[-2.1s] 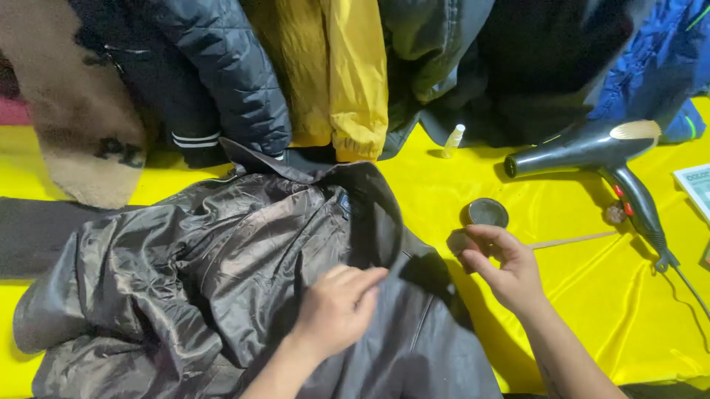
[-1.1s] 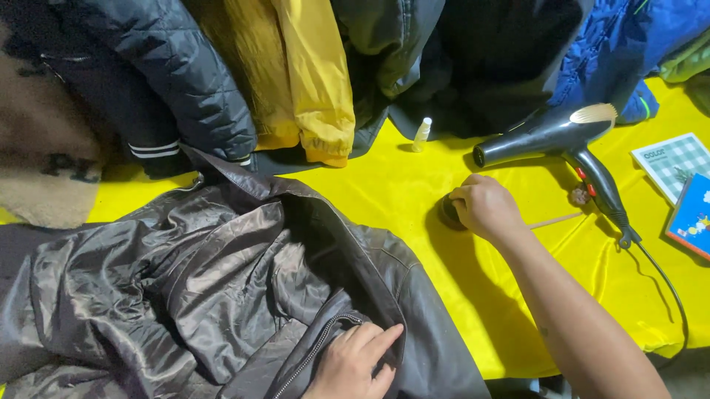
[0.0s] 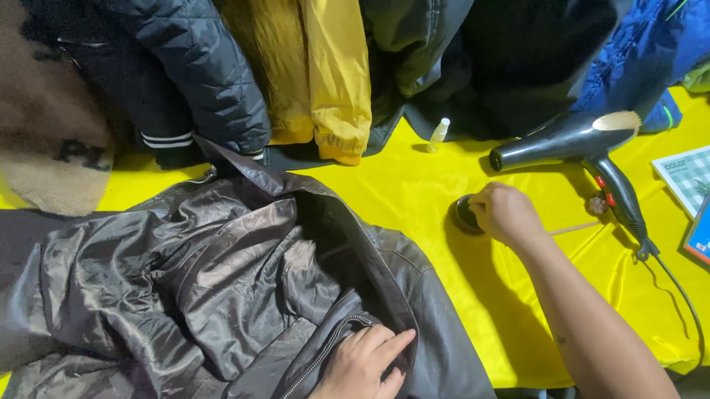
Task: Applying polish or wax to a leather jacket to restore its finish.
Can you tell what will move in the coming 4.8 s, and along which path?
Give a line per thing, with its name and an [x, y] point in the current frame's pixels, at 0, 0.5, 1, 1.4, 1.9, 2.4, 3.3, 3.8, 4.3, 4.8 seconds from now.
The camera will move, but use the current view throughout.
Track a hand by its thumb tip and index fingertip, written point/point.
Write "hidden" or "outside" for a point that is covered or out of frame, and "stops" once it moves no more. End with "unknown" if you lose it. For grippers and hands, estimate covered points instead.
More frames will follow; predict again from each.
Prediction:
dark brown leather jacket: [236, 303] [236, 304] [237, 300] [237, 300] [233, 300] [234, 298] [238, 300] [242, 294] [243, 291] [256, 316]
small brown-stained applicator sponge: [472, 207] [471, 209] [472, 207] [470, 208] [446, 201] [402, 232] [363, 312] [386, 281] [403, 257] [416, 240]
left hand: [400, 369]/[411, 335] [398, 368]/[411, 335] [395, 366]/[411, 334] [397, 368]/[411, 335] [392, 369]/[408, 333] [348, 378]/[342, 353] [343, 348]/[349, 346] [297, 185]/[290, 163] [269, 162]/[285, 151] [268, 283]/[283, 257]
right hand: [472, 209]/[470, 204] [474, 211]/[469, 207] [475, 210]/[470, 207] [473, 210]/[471, 205] [450, 207]/[454, 177] [409, 226]/[397, 211] [359, 324]/[348, 294] [350, 346]/[342, 325] [390, 310]/[381, 300] [411, 241]/[410, 235]

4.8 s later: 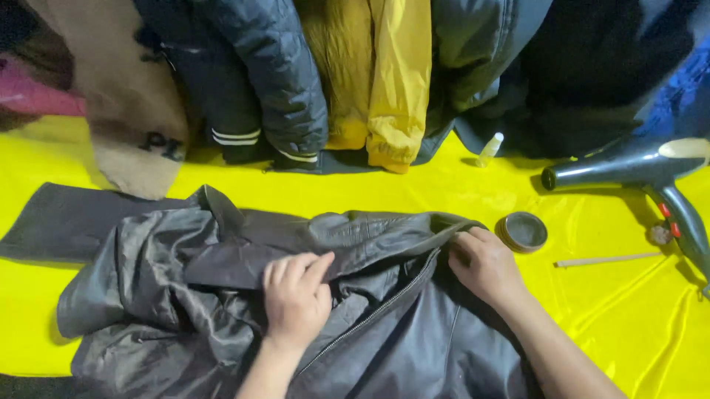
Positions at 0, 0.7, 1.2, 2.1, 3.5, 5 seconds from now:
dark brown leather jacket: [297, 310] [289, 306] [287, 302] stops
small brown-stained applicator sponge: [458, 254] [372, 289] [359, 297] [396, 280] [407, 274] [412, 268]
left hand: [314, 280]/[331, 256] [343, 296]/[352, 282] [342, 301]/[351, 287] [351, 298]/[350, 294] stops
right hand: [452, 254]/[452, 248] [365, 305]/[366, 302] [356, 315]/[350, 310] [397, 275]/[392, 264] [405, 268]/[400, 256] [415, 273]/[411, 255]

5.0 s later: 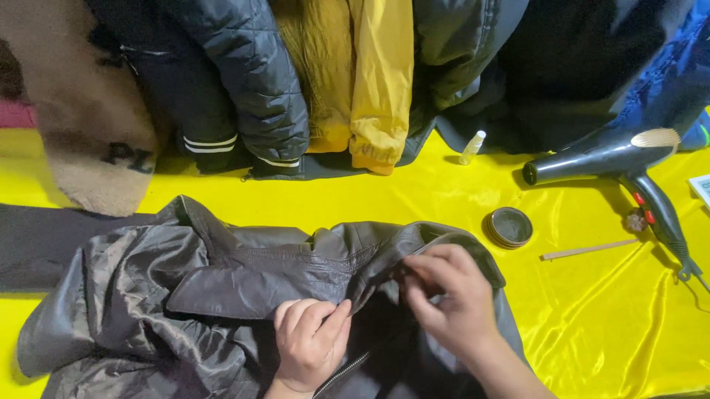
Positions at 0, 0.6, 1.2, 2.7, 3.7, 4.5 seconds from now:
dark brown leather jacket: [276, 317] [281, 318] [287, 334] [284, 327] [288, 330] [291, 330]
small brown-stained applicator sponge: [408, 275] [417, 305] [421, 298] [410, 282] [405, 292] [367, 309]
left hand: [346, 309]/[348, 305] [320, 296]/[326, 291] [333, 311]/[327, 309] [342, 286]/[388, 278] [343, 288]/[395, 287] [341, 293]/[377, 299]
right hand: [412, 279]/[407, 261] [428, 308]/[416, 294] [418, 304]/[417, 287] [419, 292]/[418, 287] [417, 296]/[414, 295] [378, 317]/[372, 318]

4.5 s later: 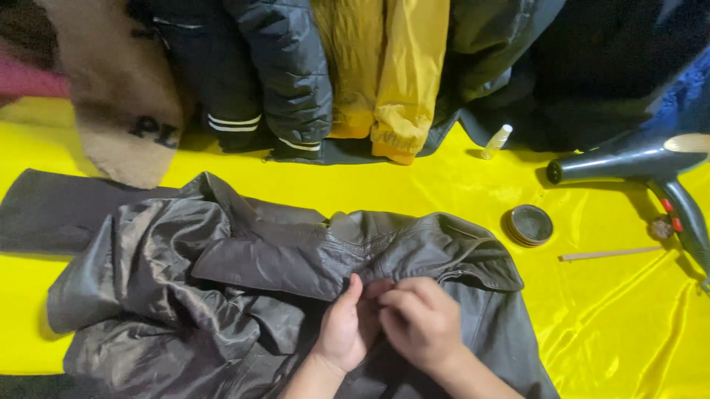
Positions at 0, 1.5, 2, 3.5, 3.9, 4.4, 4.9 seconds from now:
dark brown leather jacket: [302, 308] [304, 310] [296, 306] [331, 254] stops
small brown-stained applicator sponge: [379, 292] [399, 283] [408, 282] [533, 215] [525, 218] [524, 217] [530, 217]
left hand: [353, 277]/[388, 284] [353, 274]/[398, 276] [354, 275]/[403, 274] [532, 247]/[510, 199] [526, 238]/[513, 205] [519, 237]/[514, 206] [525, 237]/[515, 205]
right hand: [390, 301]/[384, 301] [408, 290]/[406, 291] [414, 292]/[414, 288] [535, 213]/[539, 202] [523, 215]/[527, 208] [527, 214]/[526, 206] [533, 216]/[535, 206]

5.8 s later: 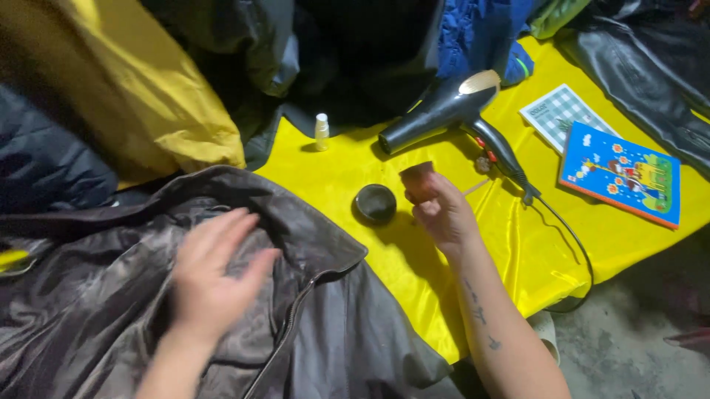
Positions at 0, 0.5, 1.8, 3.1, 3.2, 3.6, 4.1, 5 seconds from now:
dark brown leather jacket: [189, 305] [189, 305] [115, 390] [115, 377] [117, 378] [116, 378] [112, 373] [116, 362]
small brown-stained applicator sponge: [418, 181] [349, 243] [243, 279] [230, 272] [252, 225] [245, 215] [235, 253] [215, 290]
left hand: [274, 252]/[255, 221] [140, 251]/[105, 213] [202, 303]/[215, 297] [219, 299]/[217, 300] [222, 300]/[218, 300] [221, 302]/[218, 302] [224, 304]/[221, 303] [207, 308]/[213, 318]
right hand: [425, 173]/[418, 184] [357, 246]/[354, 252] [250, 293]/[250, 282] [239, 280]/[224, 282] [255, 229]/[248, 225] [248, 226]/[246, 216] [241, 259]/[228, 260] [219, 298]/[211, 292]

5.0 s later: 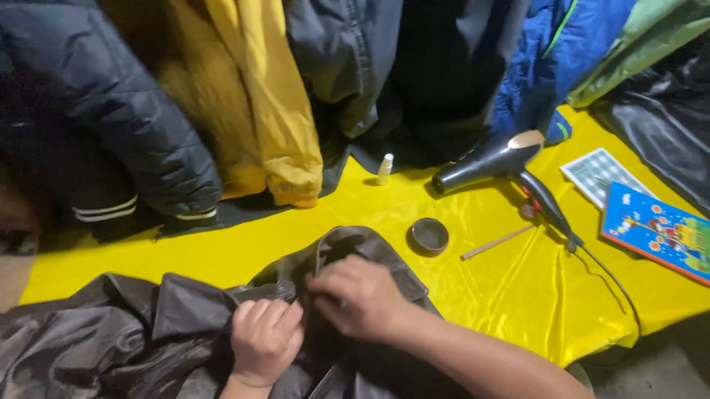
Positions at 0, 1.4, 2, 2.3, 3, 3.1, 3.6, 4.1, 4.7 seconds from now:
small brown-stained applicator sponge: [313, 286] [327, 244] [314, 291] [316, 278] [330, 247] [320, 279] [316, 278] [327, 245] [315, 277]
left hand: [293, 305]/[296, 315] [304, 303]/[303, 301] [293, 303]/[298, 309] stops
right hand: [314, 294]/[311, 287] [329, 248]/[326, 241] [314, 306]/[310, 297] [319, 284]/[314, 282] [336, 251]/[332, 242] [320, 287]/[317, 288] [318, 285]/[312, 280] [330, 249]/[326, 240] [320, 281]/[311, 275]

